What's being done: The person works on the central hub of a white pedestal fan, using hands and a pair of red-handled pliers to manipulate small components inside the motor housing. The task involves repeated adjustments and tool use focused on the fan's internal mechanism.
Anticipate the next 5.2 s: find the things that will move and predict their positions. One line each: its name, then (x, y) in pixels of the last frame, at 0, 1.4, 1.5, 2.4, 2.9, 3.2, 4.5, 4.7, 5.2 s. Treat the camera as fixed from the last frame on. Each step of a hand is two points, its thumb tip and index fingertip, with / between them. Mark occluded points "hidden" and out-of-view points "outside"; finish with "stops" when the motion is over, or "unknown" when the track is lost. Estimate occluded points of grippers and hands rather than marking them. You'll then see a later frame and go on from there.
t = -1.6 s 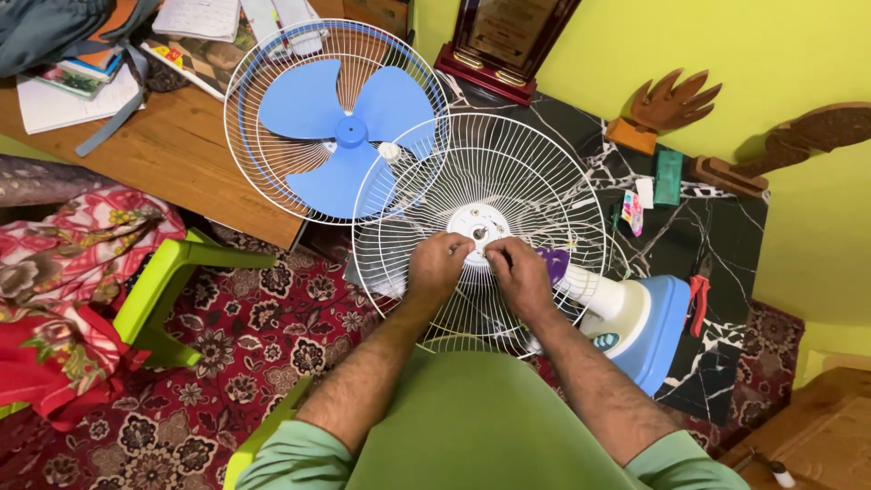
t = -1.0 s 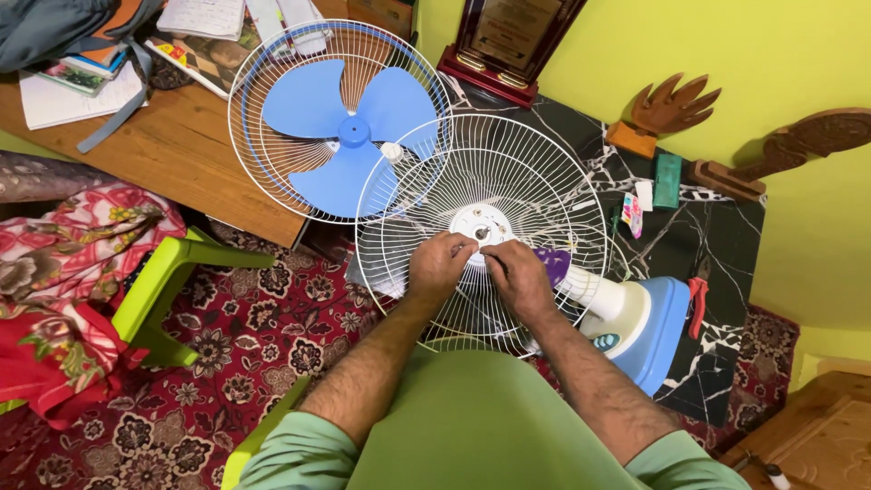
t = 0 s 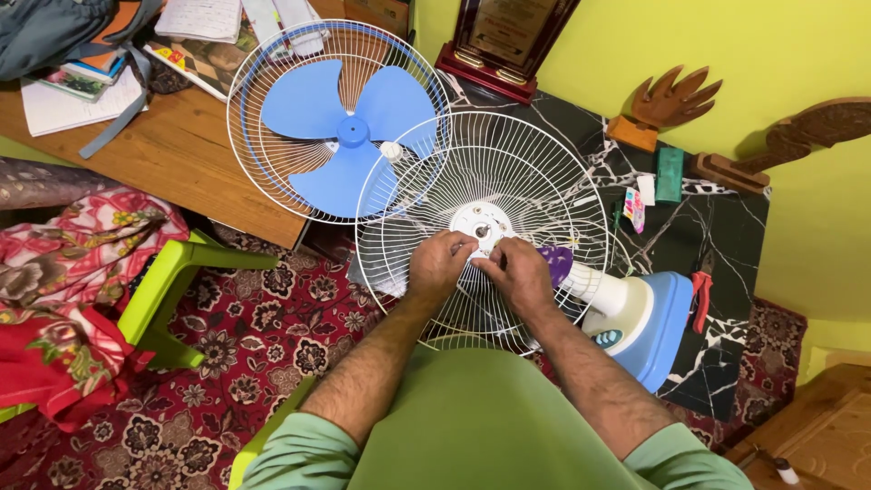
right hand: (475, 264)/(496, 266) (489, 258)/(483, 250) (488, 259)/(482, 252) (474, 265)/(497, 260) (485, 265)/(492, 255) (484, 267)/(490, 254) (485, 262)/(488, 252) (488, 254)/(491, 248) (494, 257)/(499, 249)

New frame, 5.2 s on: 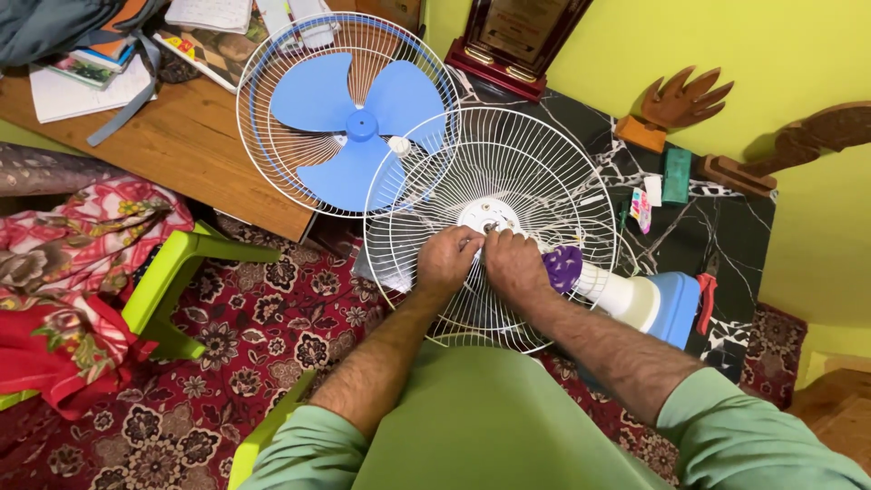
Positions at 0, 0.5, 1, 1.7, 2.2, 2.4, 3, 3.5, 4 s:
left hand: (481, 241)/(479, 240) (480, 242)/(476, 241) (481, 242)/(476, 241) (482, 241)/(478, 239) (485, 215)/(488, 210) (503, 185)/(502, 167) (469, 193)/(474, 180) (479, 218)/(477, 190) (480, 218)/(478, 189)
right hand: (500, 254)/(506, 246) (486, 252)/(501, 252) (481, 245)/(497, 261) (488, 256)/(500, 261) (504, 218)/(506, 217) (507, 193)/(505, 174) (497, 205)/(495, 197) (489, 211)/(485, 205) (484, 210)/(486, 204)

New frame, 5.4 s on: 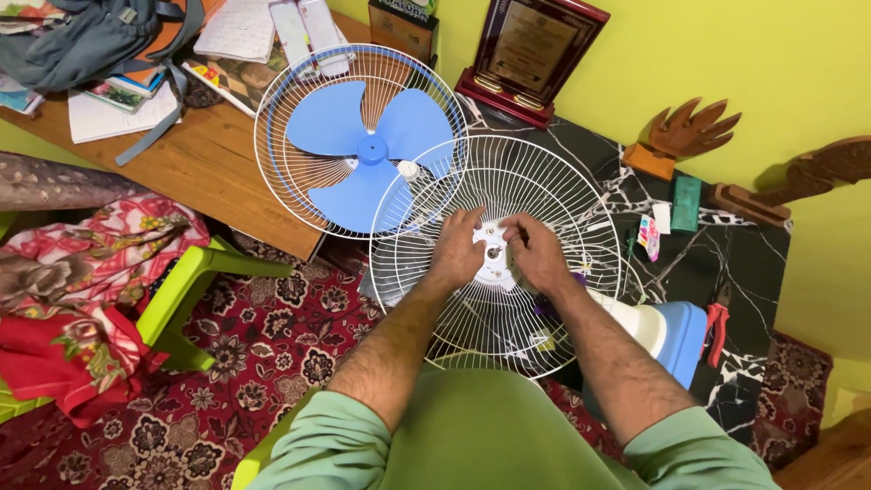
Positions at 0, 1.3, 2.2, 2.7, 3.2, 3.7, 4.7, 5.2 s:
right hand: (516, 242)/(504, 235) (510, 236)/(496, 237) (510, 240)/(496, 241) (510, 237)/(494, 239) (500, 233)/(494, 237) (503, 228)/(491, 222) (504, 234)/(498, 238) (495, 235)/(497, 233)

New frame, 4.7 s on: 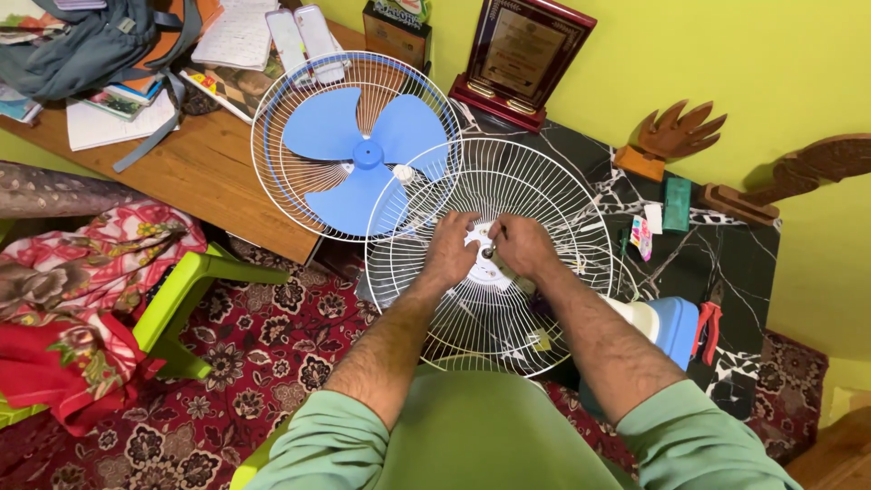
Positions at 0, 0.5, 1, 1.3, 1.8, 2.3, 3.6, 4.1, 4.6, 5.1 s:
red-handled pliers: (710, 316) (710, 316) (710, 316) (710, 316) (710, 316) (710, 316) (710, 316) (703, 311) (697, 306) (732, 263)
left hand: (479, 246)/(479, 218) (473, 256)/(478, 218) (500, 258)/(477, 201) (498, 266)/(481, 201) (493, 269)/(473, 199) (488, 269)/(477, 203) (634, 250)/(637, 221) (750, 308)/(711, 296) (704, 283)/(685, 256) (754, 266)/(748, 255)
right hand: (498, 234)/(492, 237) (489, 235)/(492, 233) (484, 256)/(491, 244) (481, 246)/(487, 240) (489, 265)/(493, 249) (479, 259)/(489, 250) (601, 231)/(612, 224) (680, 305)/(709, 301) (654, 313)/(711, 304) (734, 264)/(734, 274)

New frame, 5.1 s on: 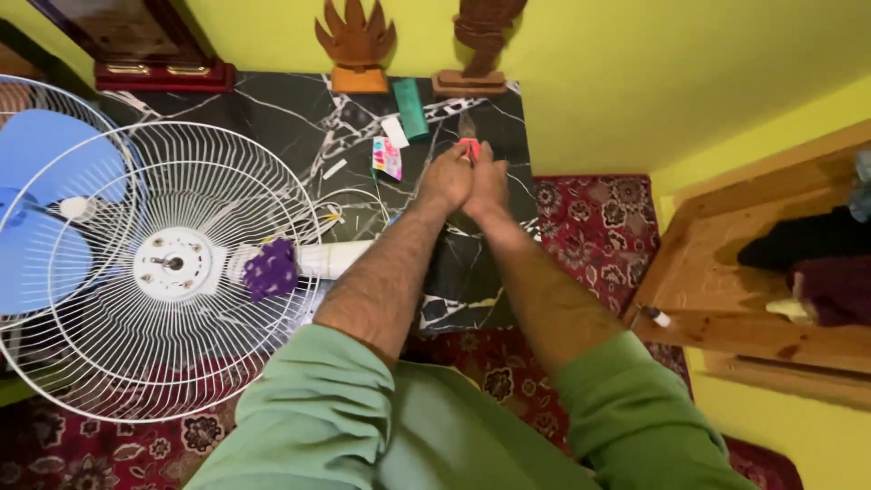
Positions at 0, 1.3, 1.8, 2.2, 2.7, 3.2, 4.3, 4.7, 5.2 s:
red-handled pliers: (468, 147) (117, 208) (131, 211) (124, 220) (136, 225) (128, 226) (157, 228) (193, 216) (213, 194)
left hand: (471, 146)/(472, 135) (149, 274)/(141, 233) (178, 257)/(173, 218) (180, 253)/(172, 221) (190, 251)/(183, 223) (183, 253)/(176, 227) (186, 251)/(169, 210) (180, 252)/(166, 218) (149, 256)/(122, 216)
right hand: (471, 146)/(485, 154) (153, 218)/(135, 187) (158, 215)/(141, 193) (150, 221)/(126, 193) (148, 234)/(155, 201) (148, 230)/(137, 201) (172, 242)/(186, 216) (214, 222)/(205, 201) (242, 192)/(225, 181)

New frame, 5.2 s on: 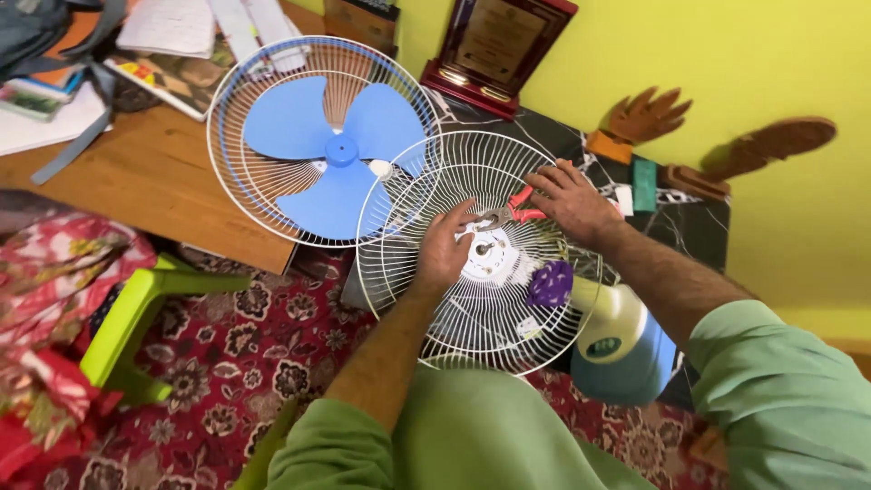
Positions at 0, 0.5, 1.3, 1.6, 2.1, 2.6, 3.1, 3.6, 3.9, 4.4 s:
red-handled pliers: (525, 206) (518, 203) (515, 207) (522, 229) (513, 196) (505, 192) (520, 212) (520, 210) (508, 191) (515, 201)
right hand: (550, 213)/(533, 199) (541, 214)/(522, 194) (534, 206)/(518, 196) (538, 237)/(531, 221) (532, 201)/(514, 176) (522, 198)/(502, 175) (536, 216)/(524, 203) (537, 211)/(527, 192) (522, 196)/(508, 173) (533, 208)/(516, 185)

